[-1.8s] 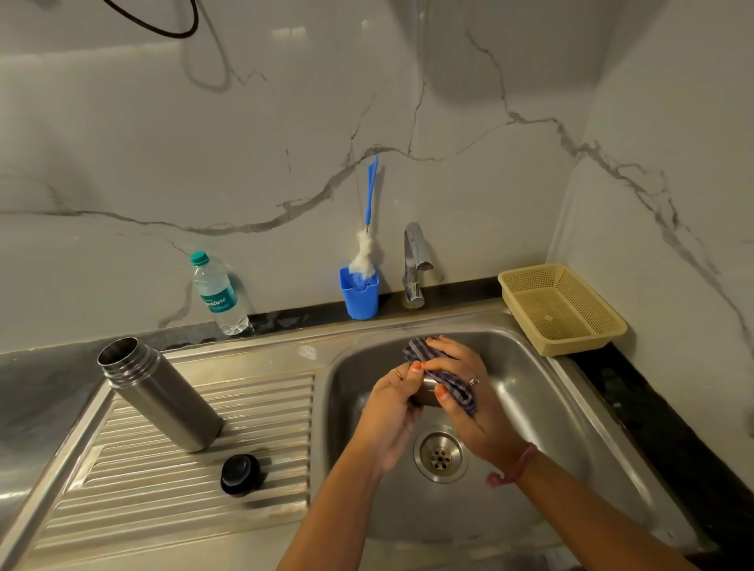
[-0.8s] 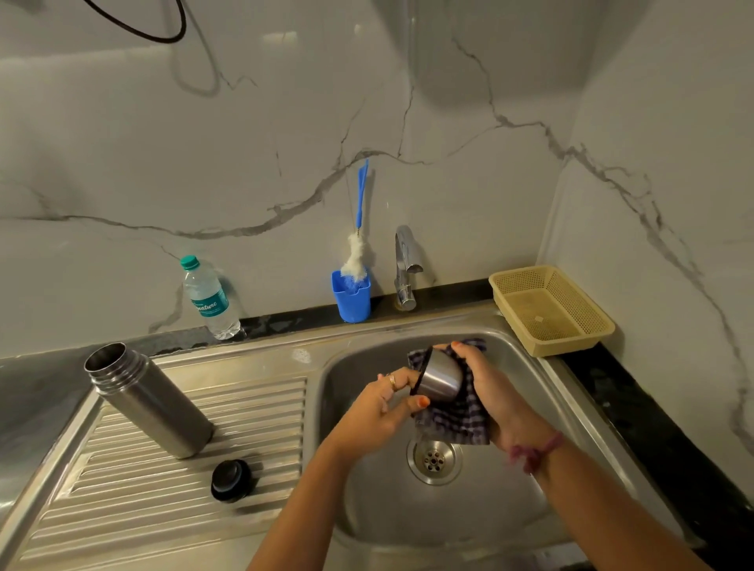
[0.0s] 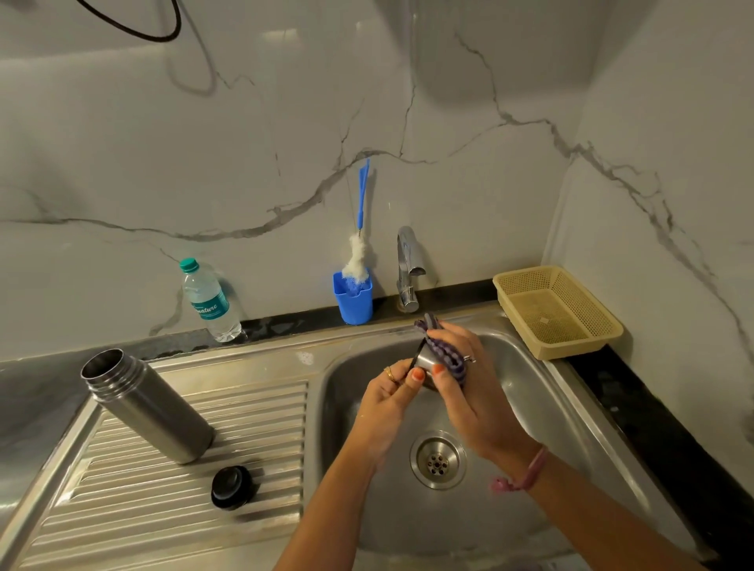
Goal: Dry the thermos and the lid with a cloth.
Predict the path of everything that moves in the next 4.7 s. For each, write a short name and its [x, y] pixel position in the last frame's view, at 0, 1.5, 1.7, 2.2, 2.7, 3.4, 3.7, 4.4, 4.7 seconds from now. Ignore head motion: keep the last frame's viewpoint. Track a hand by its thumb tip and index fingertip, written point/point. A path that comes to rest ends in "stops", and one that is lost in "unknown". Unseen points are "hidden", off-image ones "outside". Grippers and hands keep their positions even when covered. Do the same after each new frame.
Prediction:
steel thermos cup lid: [430, 360] [416, 392] [423, 373] [390, 372] [352, 389] [339, 392] [327, 405] [334, 382] hidden
purple checkered cloth: [445, 351] [425, 378] [432, 394] [406, 397] [375, 364] [348, 361] [344, 386] [340, 374] [342, 385]
left hand: [422, 369]/[436, 368] [412, 371]/[434, 377] [412, 380]/[426, 376] [382, 390]/[390, 398] [356, 395]/[374, 393] [339, 386]/[358, 389] [332, 381]/[343, 393] [348, 402]/[359, 411] [343, 404]/[361, 406]
right hand: [433, 359]/[428, 333] [411, 400]/[412, 353] [442, 325]/[412, 345] [416, 321]/[384, 353] [379, 377]/[370, 352] [356, 356]/[343, 348] [344, 405]/[334, 365] [344, 343]/[349, 368] [329, 400]/[340, 368]

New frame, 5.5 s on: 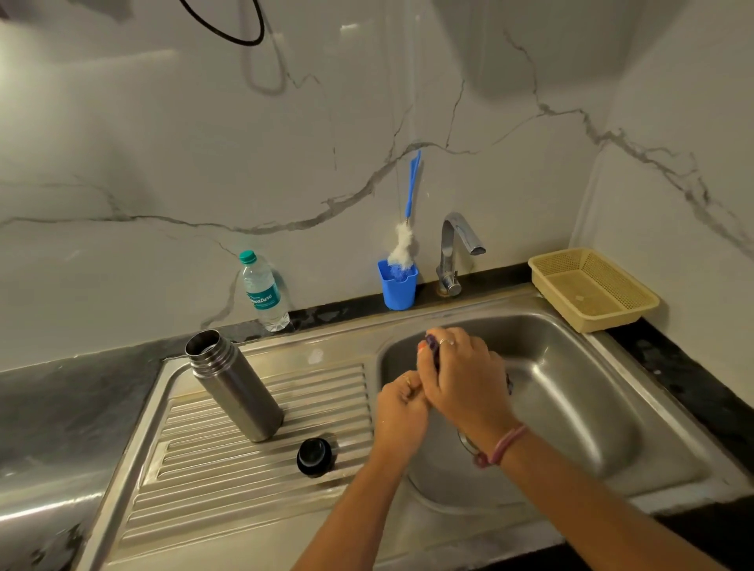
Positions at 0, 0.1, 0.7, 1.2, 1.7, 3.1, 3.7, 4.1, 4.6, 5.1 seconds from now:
steel thermos cup lid: hidden hidden [421, 381] [366, 388] [327, 388] [323, 395] stops
purple checkered cloth: [432, 346] [430, 357] [426, 408] [419, 423] [419, 418] [413, 413] [400, 408] [402, 410] [429, 407] [495, 359]
left hand: [431, 383]/[445, 391] [434, 384]/[455, 389] [413, 388]/[430, 390] [364, 418]/[373, 419] [318, 394]/[327, 398] [375, 376]/[415, 395] [374, 387]/[411, 392] [387, 395]/[406, 387] [434, 394]/[426, 382] [437, 340]/[458, 345]
right hand: [425, 344]/[433, 347] [424, 354]/[429, 339] [436, 353]/[418, 362] [422, 372]/[411, 399] [431, 388]/[412, 394] [431, 371]/[415, 383] [402, 384]/[416, 389] [396, 388]/[389, 399] [434, 375]/[426, 385] [544, 327]/[522, 338]

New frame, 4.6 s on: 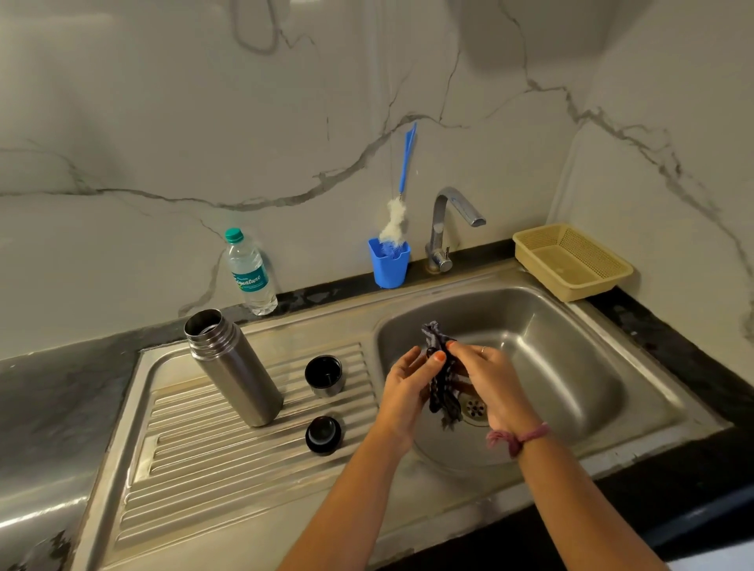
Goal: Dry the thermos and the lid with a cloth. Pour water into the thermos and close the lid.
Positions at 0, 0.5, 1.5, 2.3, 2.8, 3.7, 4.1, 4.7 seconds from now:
purple checkered cloth: [442, 374] [487, 333] [552, 265] [540, 279] [549, 268] [557, 257] stops
left hand: [449, 361]/[434, 352] [443, 310]/[462, 315] [544, 217]/[556, 216] [545, 243]/[551, 236] [547, 229]/[552, 226] [432, 348]/[433, 330] [316, 286]/[312, 272] [226, 239]/[225, 208]
right hand: [447, 343]/[438, 354] [546, 293]/[523, 305] [613, 265]/[613, 261] [593, 267]/[601, 273] [606, 254]/[609, 269] [474, 318]/[470, 313] [383, 302]/[383, 292] [302, 274]/[302, 264]

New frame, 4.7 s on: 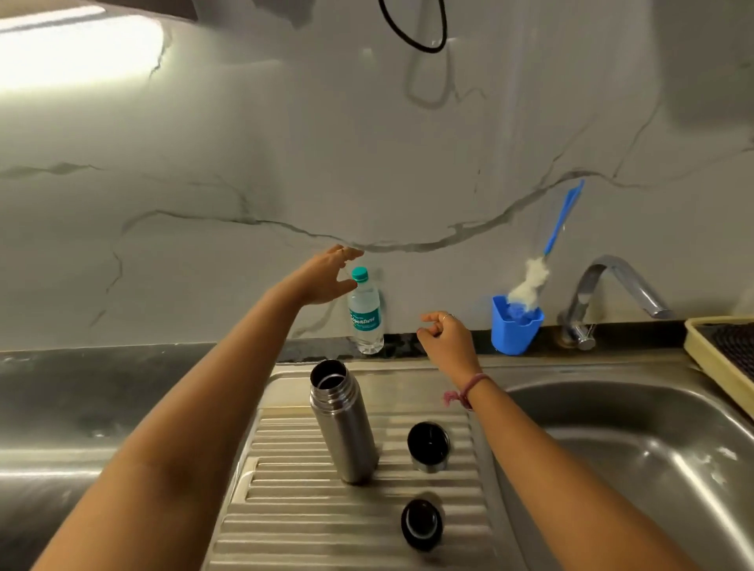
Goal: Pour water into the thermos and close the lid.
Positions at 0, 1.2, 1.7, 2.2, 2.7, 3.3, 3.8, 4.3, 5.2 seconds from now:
clear plastic water bottle: [366, 314] [367, 284] [461, 312] [574, 425] [596, 482] [568, 476] [546, 472] [555, 499] [568, 510]
teal bottle cap: [359, 274] [355, 236] [471, 223] [629, 351] [653, 410] [606, 404] [569, 385] [494, 563] outside
left hand: [355, 282]/[359, 250] [364, 247]/[359, 224] [482, 238]/[472, 202] [638, 372]/[631, 328] [636, 406]/[659, 370] [638, 391]/[648, 392] [580, 398]/[564, 356] outside/[507, 536] outside/[444, 553]
right hand: [422, 329]/[422, 317] [448, 335]/[443, 327] [493, 363]/[490, 298] [608, 452]/[555, 390] [623, 491]/[569, 447] [570, 488]/[554, 437] [544, 498]/[545, 451] [556, 533]/[546, 479] [566, 541]/[552, 487]

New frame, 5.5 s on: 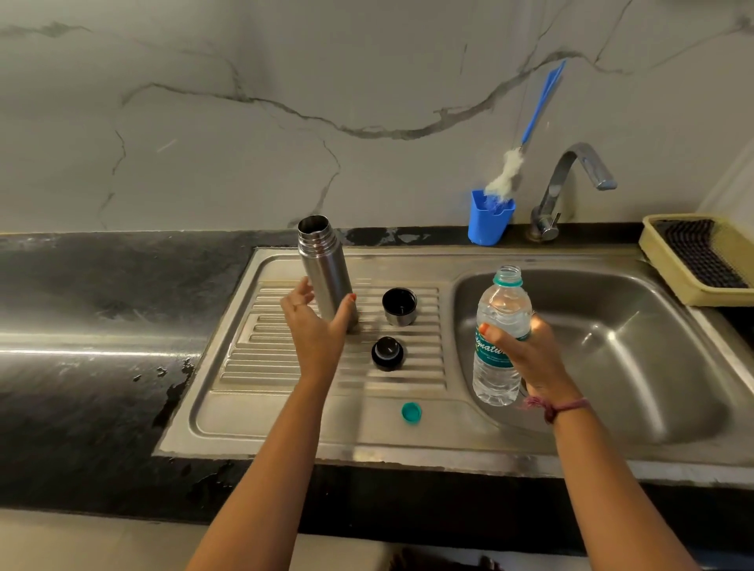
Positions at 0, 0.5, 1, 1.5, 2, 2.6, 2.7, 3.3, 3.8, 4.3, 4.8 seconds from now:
clear plastic water bottle: [502, 338] [506, 329] [534, 323] [598, 327] [682, 340] [697, 323] [693, 322] [699, 310] [706, 300] [715, 297] [731, 289]
stainless steel thermos: [326, 273] [325, 275] [328, 246] [469, 239] [568, 334] [567, 357] stops
left hand: [353, 297]/[310, 280] [352, 277]/[311, 259] [358, 251]/[314, 231] [501, 256]/[459, 222] [598, 366]/[558, 310] [591, 391]/[558, 337] [590, 391]/[559, 337] [590, 389]/[556, 336] [586, 389]/[554, 335] [588, 389]/[556, 336] [592, 387]/[558, 333]
right hand: [485, 332]/[487, 309] [491, 323]/[493, 299] [517, 318]/[517, 293] [573, 321]/[584, 293] [645, 345]/[661, 309] [663, 351]/[671, 286] [659, 350]/[664, 283] [650, 348]/[654, 277] [657, 338]/[665, 265] [664, 337]/[673, 261] [681, 330]/[691, 253]

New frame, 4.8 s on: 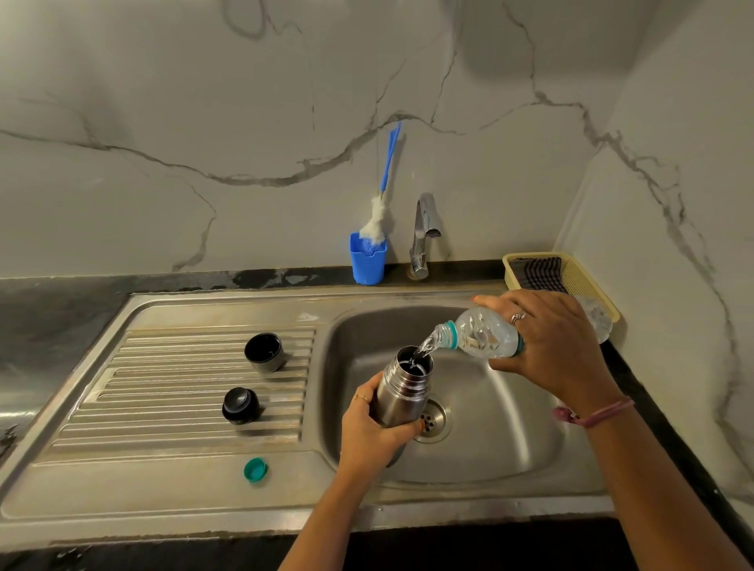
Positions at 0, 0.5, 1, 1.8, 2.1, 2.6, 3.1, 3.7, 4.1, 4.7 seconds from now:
clear plastic water bottle: [520, 330] [527, 320] [528, 313] [531, 305] [532, 303] [530, 303] [532, 298] [535, 292] [535, 288] [534, 277]
right hand: [489, 369]/[487, 297] [495, 359]/[492, 288] [494, 348]/[492, 280] [493, 338]/[492, 274] [494, 334]/[493, 271] [490, 333]/[490, 273] [492, 328]/[491, 270] [497, 323]/[490, 264] [498, 316]/[489, 262] [496, 291]/[481, 258]

